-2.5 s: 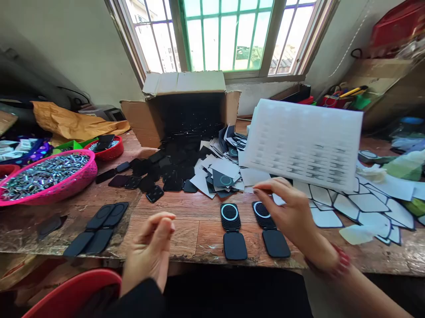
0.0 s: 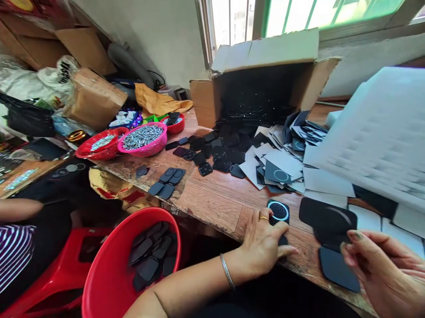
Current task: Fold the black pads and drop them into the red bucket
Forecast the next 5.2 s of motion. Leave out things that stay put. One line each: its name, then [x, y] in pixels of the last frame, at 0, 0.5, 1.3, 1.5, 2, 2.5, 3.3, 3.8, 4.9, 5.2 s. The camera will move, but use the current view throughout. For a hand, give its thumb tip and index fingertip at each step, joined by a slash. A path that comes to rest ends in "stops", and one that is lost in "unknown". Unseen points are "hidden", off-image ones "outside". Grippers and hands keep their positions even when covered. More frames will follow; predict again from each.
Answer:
black folding charger pad: [279, 224] [240, 220] [245, 241] [247, 242] [249, 242] stops
black cover sticker with ring: [327, 217] [281, 223] [263, 230] [264, 233] stops
left hand: [296, 251]/[288, 231] [248, 223]/[244, 197] [247, 241]/[261, 226] [247, 242]/[264, 225] [249, 244]/[268, 229] [249, 244]/[266, 228] [257, 240]/[266, 228] [256, 238]/[265, 226] [259, 240]/[272, 229] [258, 240]/[272, 229]
right hand: [344, 236]/[346, 235] [300, 221]/[302, 228] [276, 223]/[279, 231] [277, 226]/[281, 234] [277, 226]/[280, 233] [278, 227]/[283, 235] [277, 225]/[280, 232] [277, 228]/[284, 239] [279, 227]/[286, 241] [280, 228]/[292, 241]

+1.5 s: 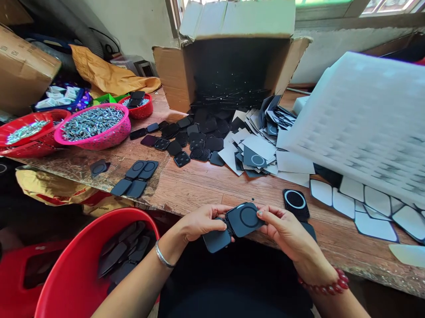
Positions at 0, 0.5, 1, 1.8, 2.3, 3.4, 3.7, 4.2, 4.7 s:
black folding charger pad: [229, 230] [231, 230] [231, 230] [232, 230] [232, 230] [234, 232] [234, 232] [194, 207] [124, 179]
black cover sticker with ring: [244, 219] [246, 219] [246, 220] [246, 220] [246, 219] [246, 221] [245, 221] [205, 193] [132, 168]
left hand: [230, 231]/[244, 211] [232, 233]/[248, 214] [232, 233]/[246, 213] [239, 228]/[247, 214] [238, 225]/[245, 212] [241, 228]/[252, 214] [241, 228]/[252, 214] [192, 197]/[197, 191] [128, 166]/[126, 168]
right hand: [257, 211]/[260, 217] [257, 211]/[259, 216] [257, 211]/[261, 217] [257, 210]/[258, 215] [257, 213]/[263, 221] [259, 211]/[264, 223] [260, 212]/[269, 221] [251, 201]/[247, 209] [252, 212]/[251, 221]

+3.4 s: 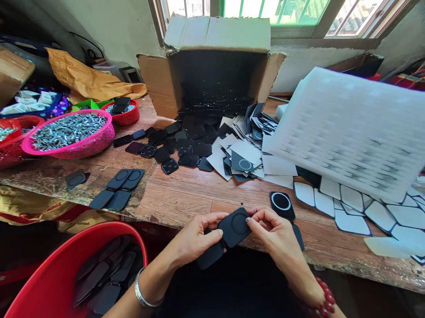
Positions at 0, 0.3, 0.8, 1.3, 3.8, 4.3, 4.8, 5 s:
black folding charger pad: [222, 240] [223, 239] [184, 216] [106, 190] [99, 183] stops
black cover sticker with ring: [235, 227] [234, 227] [196, 200] [116, 178] [110, 175] stops
sticker backing sheet: hidden hidden hidden hidden [245, 166] [243, 163] [241, 190] [236, 218]
black cover sticker with ring: hidden hidden hidden hidden hidden hidden [246, 179] [241, 205]
black cover sticker with ring: hidden hidden hidden hidden hidden hidden [236, 202] [231, 230]
left hand: [229, 235]/[240, 220] [229, 235]/[240, 219] [179, 206]/[186, 198] [111, 176]/[108, 178] [242, 153]/[244, 153] [244, 148]/[246, 147] [246, 185]/[247, 180] [237, 212]/[238, 202]
right hand: [246, 217]/[253, 227] [247, 217]/[257, 225] [239, 206]/[236, 214] [240, 218]/[240, 227] unknown

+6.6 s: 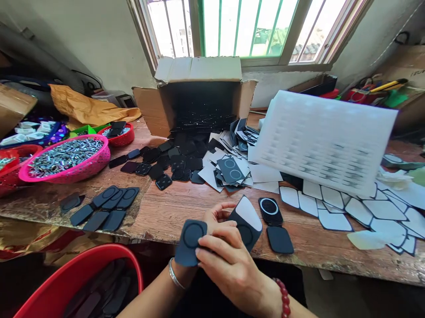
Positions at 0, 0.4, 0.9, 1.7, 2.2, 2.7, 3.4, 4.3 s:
black folding charger pad: [275, 225] [275, 225] [275, 225] [275, 225] [272, 225] [219, 216] [214, 214] [217, 216]
sticker backing sheet: [245, 222] [226, 229] [226, 221] [279, 239] [320, 225] stops
black cover sticker with ring: [191, 242] [183, 248] [173, 246] [228, 249] [248, 275] [184, 262] [178, 259] [197, 256]
black cover sticker with ring: [244, 233] [225, 235] [219, 231] [322, 183] [279, 200] [243, 215] [228, 224] [245, 211]
left hand: [237, 221]/[233, 205] [229, 219]/[217, 202] [222, 212]/[212, 204] [280, 221]/[270, 209] [284, 258]/[288, 235] [231, 227]/[224, 216] [224, 228]/[225, 217] [219, 226]/[211, 202]
right hand: [208, 260]/[194, 256] [232, 216]/[228, 213] [223, 223]/[217, 219] [298, 229]/[326, 193] [326, 212]/[339, 193] [263, 214]/[254, 216] [231, 221]/[226, 220] [254, 211]/[258, 220]

